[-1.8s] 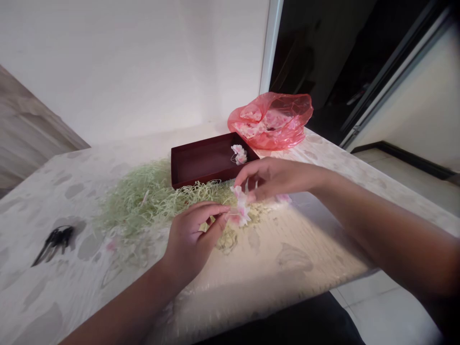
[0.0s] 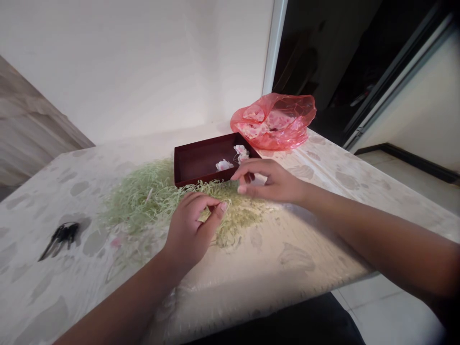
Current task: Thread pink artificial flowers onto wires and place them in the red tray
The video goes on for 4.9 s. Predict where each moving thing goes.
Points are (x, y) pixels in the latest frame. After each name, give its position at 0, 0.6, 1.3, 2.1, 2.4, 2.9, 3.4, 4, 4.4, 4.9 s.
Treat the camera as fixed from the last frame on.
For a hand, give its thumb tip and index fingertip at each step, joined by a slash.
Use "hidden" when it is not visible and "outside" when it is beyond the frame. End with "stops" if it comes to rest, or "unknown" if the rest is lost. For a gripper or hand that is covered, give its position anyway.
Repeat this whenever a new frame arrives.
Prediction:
left hand: (223, 206)/(221, 212) (242, 257)/(247, 243) (219, 215)/(221, 218) (241, 243)/(244, 238) (262, 289)/(277, 256) (262, 275)/(268, 258) (255, 259)/(264, 247) (245, 245)/(254, 234) (229, 214)/(229, 198) (227, 210)/(228, 213)
right hand: (239, 193)/(235, 184) (249, 202)/(276, 199) (249, 205)/(255, 204) (249, 196)/(245, 196) (246, 195)/(241, 191) (246, 197)/(238, 198) (247, 190)/(241, 191) (252, 187)/(244, 190) (242, 197)/(235, 188) (239, 210)/(229, 197)

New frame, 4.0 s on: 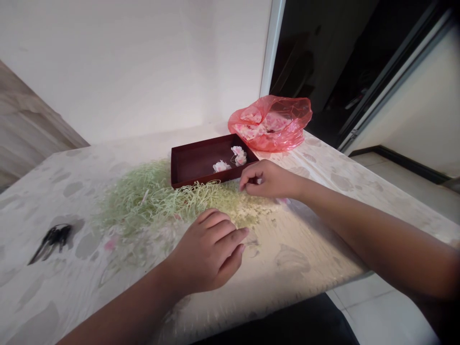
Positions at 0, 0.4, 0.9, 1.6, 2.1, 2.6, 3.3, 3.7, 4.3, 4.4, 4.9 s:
thin green wire stem: hidden hidden (227, 207) (223, 207) (223, 206) (223, 207) (217, 198) (223, 202) (225, 207) (224, 207) hidden
left hand: (241, 247)/(251, 236) (226, 216)/(226, 200) (223, 212)/(224, 215) (221, 208)/(222, 212) (218, 209)/(220, 213) (218, 210)/(219, 215) (214, 205)/(216, 208) (218, 207)/(219, 213) (220, 210)/(220, 216) (217, 210)/(218, 216) (220, 210)/(229, 201)
right hand: (249, 188)/(241, 192) (239, 199)/(232, 190) (235, 212)/(225, 199) (232, 214)/(224, 210) (228, 212)/(225, 210) (227, 215)/(227, 210) (228, 213)/(217, 200) (230, 205)/(228, 205) (232, 211)/(228, 212) (235, 208)/(230, 210) (245, 183)/(236, 182)

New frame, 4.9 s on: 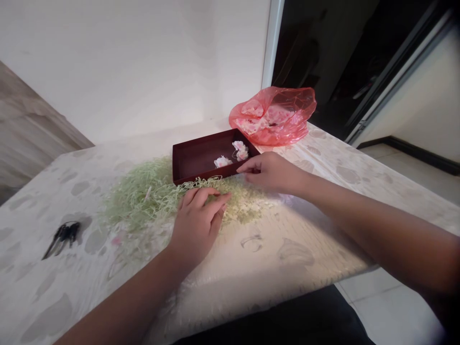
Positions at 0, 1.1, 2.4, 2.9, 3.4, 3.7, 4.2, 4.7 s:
pink artificial flower: (287, 197) (275, 185) (222, 207) (221, 205) (221, 203) (221, 202) (219, 199) (218, 197)
pink artificial flower: hidden hidden hidden hidden hidden (253, 131) (224, 193) (225, 194)
left hand: (222, 206)/(230, 196) (219, 206)/(223, 201) (218, 211)/(218, 216) (217, 214)/(229, 215) (217, 214)/(229, 216) (217, 205)/(224, 204) (219, 196)/(224, 197) (223, 198)/(212, 197)
right hand: (246, 178)/(237, 177) (265, 185)/(261, 189) (264, 120)/(267, 127) unknown

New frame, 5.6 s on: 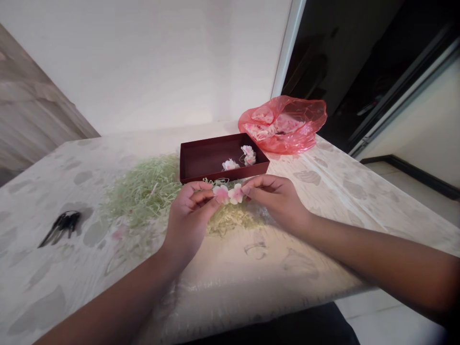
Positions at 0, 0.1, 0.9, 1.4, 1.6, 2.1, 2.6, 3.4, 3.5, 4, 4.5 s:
pink artificial flower: (221, 195) (221, 194) (219, 192) (230, 202) (228, 202) (229, 202) stops
pink artificial flower: (236, 195) (237, 194) (235, 197) (233, 203) stops
left hand: (224, 195)/(211, 189) (223, 194)/(212, 189) (223, 195)/(212, 195) (229, 202)/(224, 202) (230, 202)/(219, 191) (235, 204)/(215, 193) (236, 206)/(219, 196) (235, 210)/(223, 207) stops
right hand: (244, 190)/(245, 192) (245, 189)/(246, 191) (244, 190)/(244, 193) (239, 197)/(241, 200) (239, 197)/(241, 200) (236, 209)/(241, 210) (236, 210)/(241, 211) (237, 208)/(247, 211) (238, 210)/(247, 212) (240, 215)/(248, 213) (235, 208)/(242, 209)

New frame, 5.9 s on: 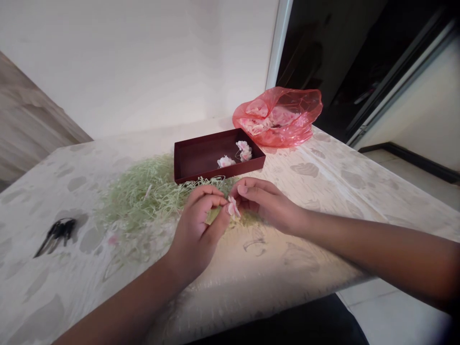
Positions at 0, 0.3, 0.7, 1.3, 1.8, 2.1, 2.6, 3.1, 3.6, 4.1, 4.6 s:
pink artificial flower: (234, 208) (240, 207) (231, 205) (236, 197) (234, 193) (235, 190) (238, 199) (239, 203) (238, 204) (234, 207) (240, 201)
pink artificial flower: (234, 208) (241, 207) (232, 204) (237, 195) (234, 192) (235, 189) (238, 198) (239, 202) (238, 203) (234, 206) (240, 200)
left hand: (229, 207)/(231, 210) (230, 215)/(235, 212) (223, 204)/(224, 205) (226, 208)/(226, 206) (263, 254)/(261, 256) (239, 213)/(239, 216) (235, 209)/(234, 218) (234, 211)/(235, 221) (234, 211)/(235, 221) (231, 212)/(233, 225) (231, 212)/(234, 206)
right hand: (236, 190)/(236, 204) (225, 221)/(231, 218) (229, 206)/(232, 208) (232, 202)/(235, 202) (232, 193)/(235, 197) (232, 193)/(238, 199) (234, 201)/(239, 203) (233, 203)/(240, 206) (234, 207)/(240, 208) (230, 212)/(238, 212) (234, 202)/(241, 203)

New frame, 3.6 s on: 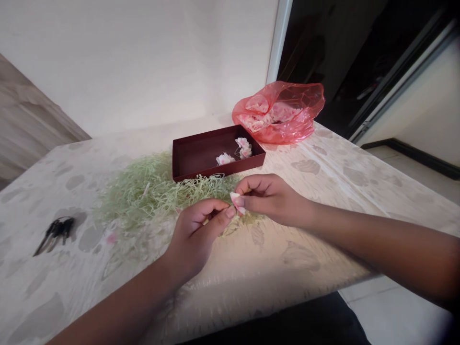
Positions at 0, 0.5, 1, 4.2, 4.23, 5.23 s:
pink artificial flower: (237, 202) (233, 205) (239, 199) (267, 249) stops
pink artificial flower: (237, 201) (233, 204) (239, 198) (268, 249) stops
handful of pink flowers: hidden hidden hidden (273, 113) (274, 111) (273, 177)
left hand: (232, 210)/(234, 220) (229, 210)/(231, 223) (230, 210)/(232, 204) (249, 252)/(250, 259) stops
right hand: (232, 205)/(238, 206) (228, 211)/(237, 210) (232, 200)/(240, 202) (267, 110)/(270, 106) (268, 109)/(272, 104) (281, 176)/(276, 157)

